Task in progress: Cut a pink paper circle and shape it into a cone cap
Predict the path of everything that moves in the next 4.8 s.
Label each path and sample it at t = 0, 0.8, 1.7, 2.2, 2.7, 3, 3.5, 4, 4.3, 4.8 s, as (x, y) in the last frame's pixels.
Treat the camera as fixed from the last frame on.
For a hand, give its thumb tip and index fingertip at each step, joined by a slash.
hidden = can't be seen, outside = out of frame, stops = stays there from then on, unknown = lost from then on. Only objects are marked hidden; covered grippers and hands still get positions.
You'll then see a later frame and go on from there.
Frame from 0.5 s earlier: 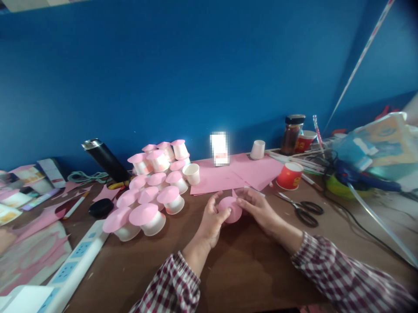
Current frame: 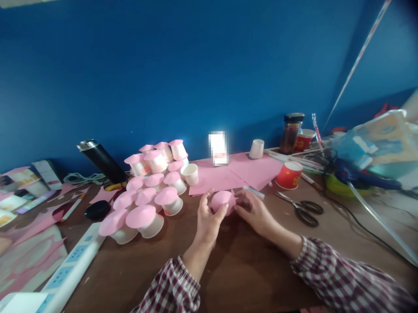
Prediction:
pink paper circle cone: (223, 203) (228, 213) (226, 207) (227, 208) (230, 207) stops
left hand: (227, 202)/(213, 189) (232, 206)/(225, 195) (233, 207)/(224, 195) (235, 209)/(227, 196) (233, 206)/(224, 194) (230, 204)/(223, 194) (233, 203)/(225, 193) stops
right hand: (235, 205)/(235, 198) (237, 207)/(233, 200) (238, 205)/(236, 206) (238, 206)/(235, 209) (242, 198)/(239, 201) (241, 197)/(236, 194) (237, 201)/(233, 197) (235, 204)/(233, 204) (236, 203)/(234, 205) (240, 206)/(236, 208)

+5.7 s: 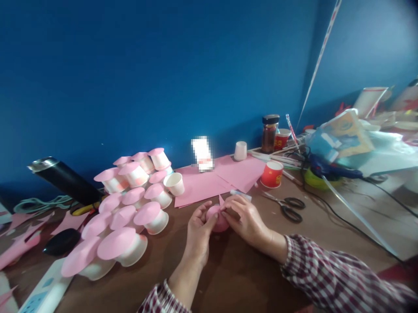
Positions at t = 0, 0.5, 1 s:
right hand: (226, 212)/(222, 211) (226, 212)/(221, 212) (230, 204)/(227, 205)

